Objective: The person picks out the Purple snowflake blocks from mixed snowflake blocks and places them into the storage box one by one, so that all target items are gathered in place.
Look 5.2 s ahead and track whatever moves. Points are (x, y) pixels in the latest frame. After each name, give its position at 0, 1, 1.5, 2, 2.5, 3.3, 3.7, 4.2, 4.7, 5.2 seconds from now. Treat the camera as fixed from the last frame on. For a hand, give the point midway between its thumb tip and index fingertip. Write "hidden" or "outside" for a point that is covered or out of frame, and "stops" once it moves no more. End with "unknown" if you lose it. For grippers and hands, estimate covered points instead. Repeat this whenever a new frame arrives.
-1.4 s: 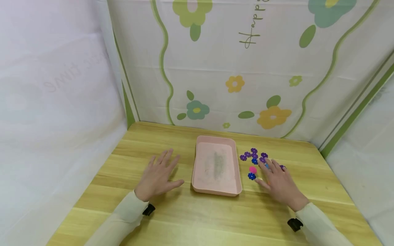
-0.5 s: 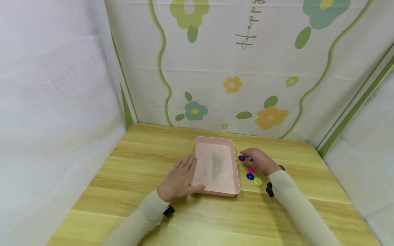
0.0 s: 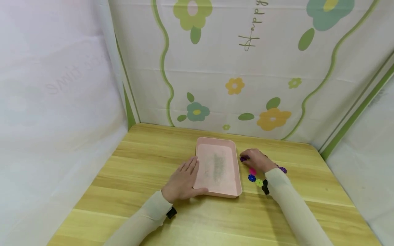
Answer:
purple snowflake block: (243, 159) (244, 159) (229, 151) (208, 147) (204, 148) stops
right hand: (241, 161) (247, 157) (233, 150) (213, 148) (207, 148) (228, 144) (247, 148) (249, 155) (248, 156) (252, 158)

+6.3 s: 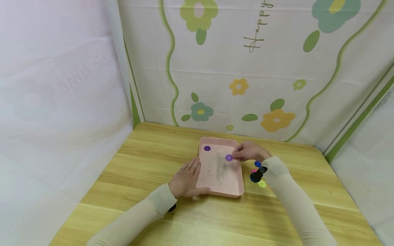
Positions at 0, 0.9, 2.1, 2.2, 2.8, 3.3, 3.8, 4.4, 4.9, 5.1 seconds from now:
purple snowflake block: (229, 158) (208, 155) stops
purple snowflake block: (286, 171) (286, 171) (286, 171) (286, 171) (286, 171) (286, 171) (285, 171) (285, 170) (282, 169) (277, 164)
right hand: (233, 157) (212, 156) (229, 149) (235, 148) (280, 159) (293, 167) (289, 171) (288, 173) (288, 169) (282, 165)

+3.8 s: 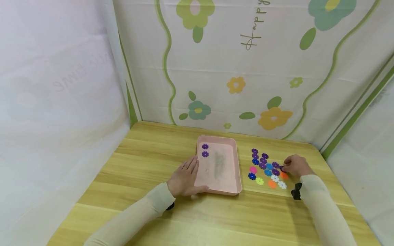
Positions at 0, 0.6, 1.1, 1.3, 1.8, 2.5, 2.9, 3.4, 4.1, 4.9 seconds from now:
purple snowflake block: (283, 168) (282, 167) (280, 166) (274, 162) (254, 154) (216, 157) (207, 160) (205, 162) stops
right hand: (287, 168) (285, 170) (285, 166) (280, 163) (258, 155) (219, 156) (210, 159) (208, 162) (226, 153) (279, 157)

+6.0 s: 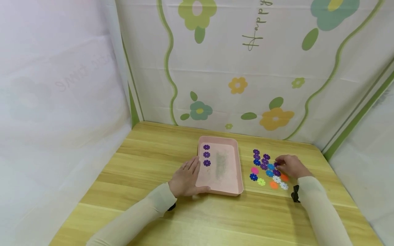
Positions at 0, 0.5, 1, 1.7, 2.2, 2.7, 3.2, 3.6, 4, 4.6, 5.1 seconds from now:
purple snowflake block: (277, 165) (276, 166) (270, 163) (234, 165) (215, 171) (207, 172) stops
right hand: (278, 166) (279, 167) (274, 164) (238, 164) (218, 171) (210, 171) (211, 171) (227, 166) (250, 163) (277, 169) (280, 174)

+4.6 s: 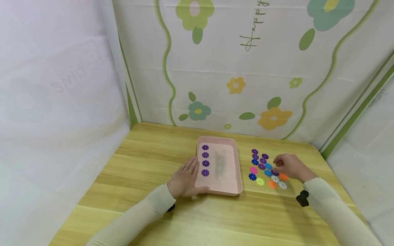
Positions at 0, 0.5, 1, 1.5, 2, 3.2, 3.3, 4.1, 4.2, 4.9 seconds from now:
purple snowflake block: (275, 173) (275, 173) (275, 172) (276, 172) (273, 168) (222, 171) (218, 173) (207, 180) stops
right hand: (275, 169) (279, 173) (277, 175) (280, 172) (278, 169) (225, 171) (221, 172) (209, 180) stops

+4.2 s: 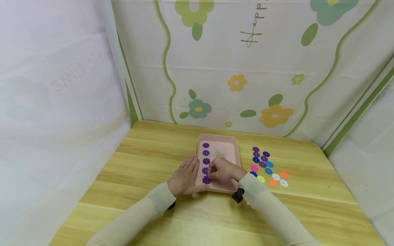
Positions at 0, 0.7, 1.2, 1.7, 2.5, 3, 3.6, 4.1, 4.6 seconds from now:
purple snowflake block: (262, 164) (262, 164) (262, 164) (262, 164) (262, 163) (262, 162) (263, 156) (250, 146) (233, 141)
right hand: (209, 178) (210, 178) (231, 164) (255, 160) (263, 166) (263, 165) (265, 154) (253, 145) (235, 140)

